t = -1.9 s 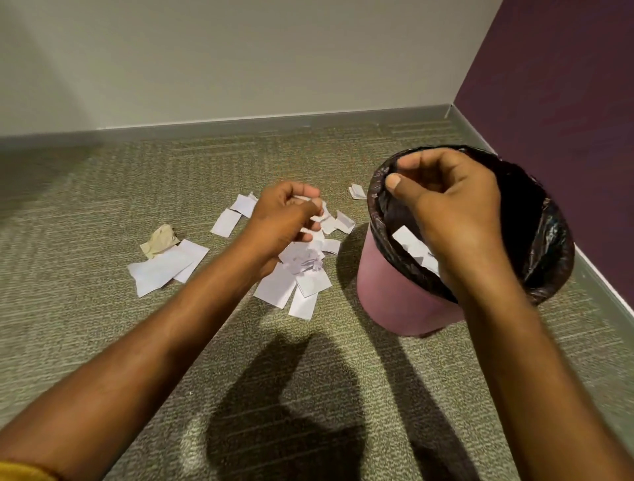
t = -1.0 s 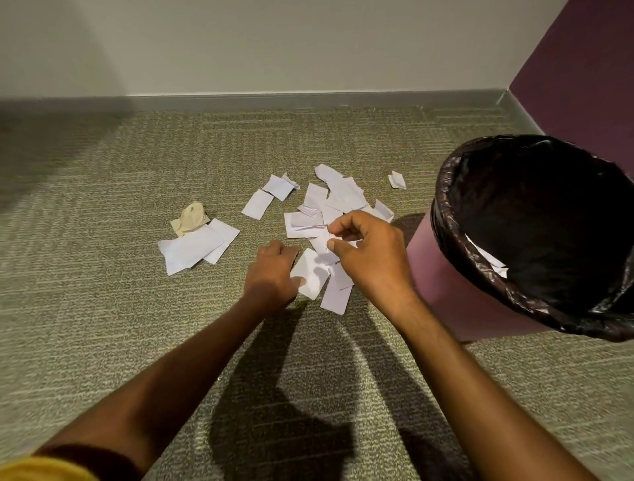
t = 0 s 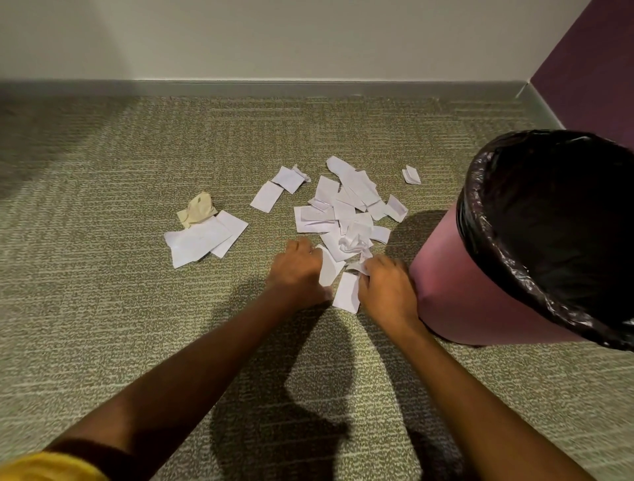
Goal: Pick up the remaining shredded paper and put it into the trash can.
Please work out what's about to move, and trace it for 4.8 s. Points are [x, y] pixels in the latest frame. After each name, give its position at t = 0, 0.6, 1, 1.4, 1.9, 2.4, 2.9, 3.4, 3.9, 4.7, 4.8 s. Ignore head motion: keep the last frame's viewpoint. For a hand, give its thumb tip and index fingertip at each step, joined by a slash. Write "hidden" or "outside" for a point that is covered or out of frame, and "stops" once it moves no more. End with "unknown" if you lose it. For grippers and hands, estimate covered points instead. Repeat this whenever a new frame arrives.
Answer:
bunch of white paper scraps: [340, 280] [337, 283] [329, 271] [336, 266] [352, 215] [568, 111] [556, 271] hidden hidden hidden hidden
left hand: [331, 292]/[313, 256] [321, 288]/[317, 247] [309, 274]/[315, 245] [316, 279]/[319, 270] [355, 235]/[367, 219] [547, 114]/[585, 99] outside/[584, 183] [454, 161]/[471, 162] [285, 191]/[293, 198] [203, 251]/[192, 238] [200, 251]/[194, 240]
right hand: [365, 277]/[369, 272] [330, 312]/[348, 280] [350, 312]/[343, 279] [350, 285]/[348, 270] [345, 232]/[347, 210] [520, 145]/[568, 71] [591, 225]/[610, 168] [484, 164]/[487, 143] [292, 209]/[286, 190] [248, 251]/[245, 240] [245, 249]/[243, 240]

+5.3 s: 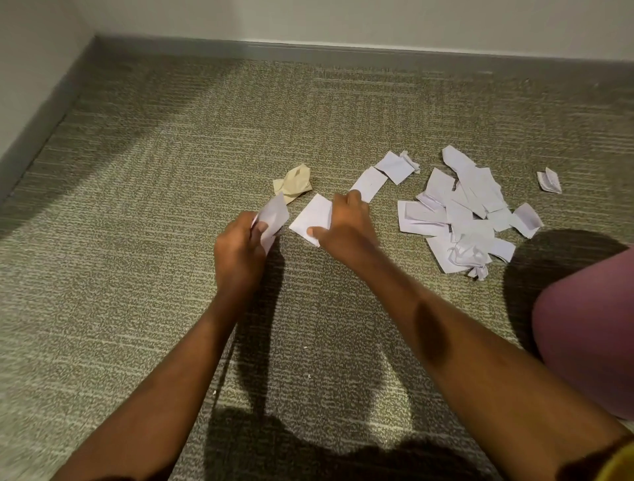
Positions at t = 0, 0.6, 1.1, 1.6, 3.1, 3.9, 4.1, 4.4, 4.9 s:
large white paper pieces: [292, 220] [311, 201] [322, 215] [347, 237] outside outside stops
crumpled beige paper: [293, 183] hidden hidden [338, 251] hidden hidden hidden hidden hidden
left hand: [260, 223]/[258, 234] [296, 182]/[290, 191] [310, 208]/[299, 208] [332, 219]/[331, 222] outside outside [531, 101]/[533, 103] [398, 161]/[400, 161] [385, 200]/[371, 178]
right hand: [310, 228]/[335, 204] [311, 234]/[336, 206] [334, 231]/[337, 222] [378, 269]/[376, 257] outside outside outside [555, 177]/[568, 149] [478, 251]/[478, 234]

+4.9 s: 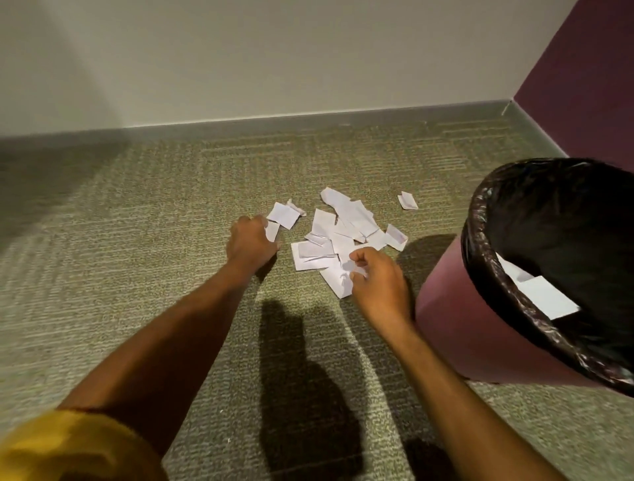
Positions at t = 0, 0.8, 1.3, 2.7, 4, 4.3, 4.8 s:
bunch of crumpled white paper scraps: [280, 218] [279, 211] [299, 212] [344, 231] [609, 271] [581, 309] hidden
left hand: [279, 246]/[264, 228] [257, 218]/[259, 202] [306, 222]/[298, 202] [360, 196]/[365, 219] outside outside/[629, 223] [413, 120]/[422, 158]
right hand: [355, 274]/[352, 259] [355, 281]/[356, 260] [355, 282]/[355, 280] [359, 239]/[358, 226] outside outside [594, 140]/[571, 143]

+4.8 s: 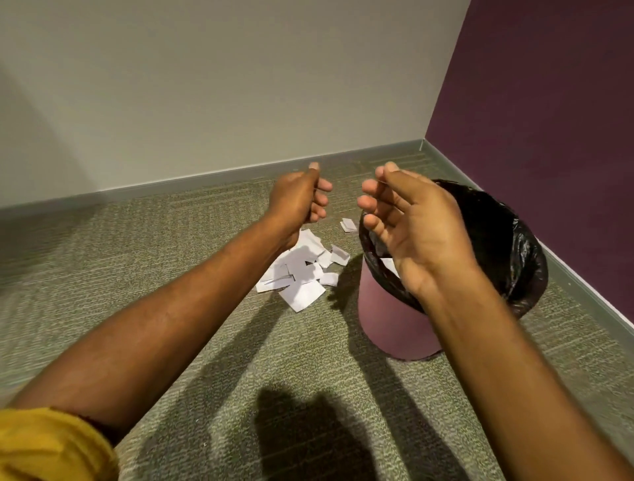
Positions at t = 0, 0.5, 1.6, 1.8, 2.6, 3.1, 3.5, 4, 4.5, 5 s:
bunch of flat white paper scraps: [290, 288] [290, 288] [290, 290] [289, 289] [300, 290] [299, 299] [294, 279] [313, 194] [430, 210] [418, 262]
left hand: [314, 167]/[327, 191] [266, 254]/[264, 252] [263, 268]/[266, 269] [258, 272]/[256, 276] [276, 294]/[262, 275] [275, 294]/[270, 289] [284, 280]/[287, 278] [290, 187]/[305, 193] [419, 201]/[414, 193] [386, 169]/[391, 173]
right hand: [385, 172]/[378, 174] [297, 233]/[293, 228] [282, 314]/[301, 294] [306, 305]/[305, 302] [319, 284]/[326, 278] [319, 299]/[318, 294] [304, 280]/[311, 264] [320, 200]/[328, 176] [433, 197]/[455, 169] [445, 194]/[460, 169]

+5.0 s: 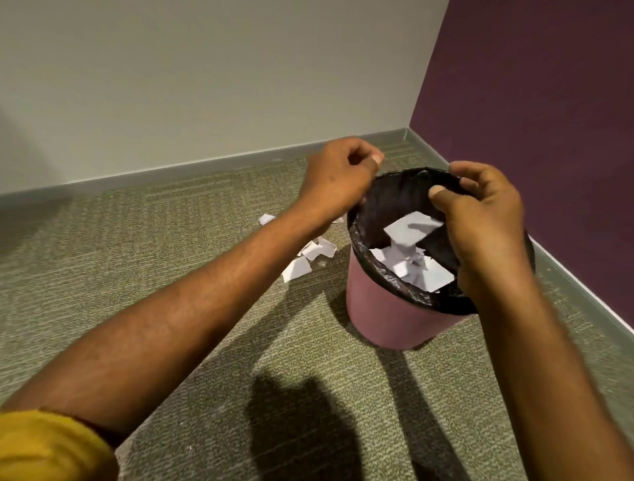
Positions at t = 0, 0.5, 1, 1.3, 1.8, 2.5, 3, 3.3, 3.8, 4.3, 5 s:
bunch of small white paper scraps: [298, 267] [298, 267] [277, 254] [284, 257] [282, 258] [287, 267] [288, 279] [284, 281] [273, 230] [385, 174] [419, 264]
left hand: [374, 157]/[379, 161] [253, 230]/[251, 219] [273, 272]/[268, 238] [261, 261]/[264, 244] [246, 248]/[250, 251] [282, 266]/[279, 267] [285, 294]/[280, 282] [283, 287]/[283, 284] [276, 229]/[283, 227] [390, 183]/[388, 171] [436, 173]/[418, 188]
right hand: [436, 181]/[451, 156] [299, 202]/[300, 170] [289, 257]/[293, 235] [279, 277]/[311, 237] [274, 260]/[314, 243] [293, 275]/[299, 270] [293, 290]/[291, 280] [288, 291]/[285, 280] [276, 241]/[279, 214] [393, 162]/[407, 138] [488, 164]/[464, 177]

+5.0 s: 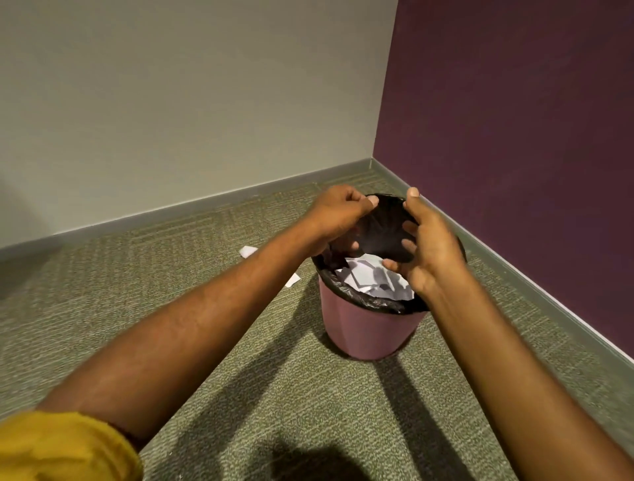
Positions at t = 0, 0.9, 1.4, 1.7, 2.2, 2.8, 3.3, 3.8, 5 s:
stack of white paper pieces: [277, 267] [277, 267] [277, 267] [282, 256] [281, 253] [267, 279] [261, 305] [245, 344] [232, 312]
small folded white paper scrap: [309, 242] [309, 242] [309, 242] [309, 242] [299, 241] [298, 250] stops
left hand: [375, 199]/[364, 212] [248, 243]/[249, 250] [257, 275]/[249, 262] [259, 272]/[243, 256] [263, 271]/[251, 249] [257, 286]/[259, 270] [241, 303]/[243, 307] [237, 350]/[232, 341] [228, 318]/[224, 316]
right hand: [408, 189]/[395, 200] [260, 231]/[258, 222] [272, 278]/[292, 265] [292, 263]/[316, 254] [286, 249]/[295, 237] [269, 285]/[268, 273] [269, 328]/[264, 317] [259, 348]/[261, 325] [258, 369]/[263, 352]

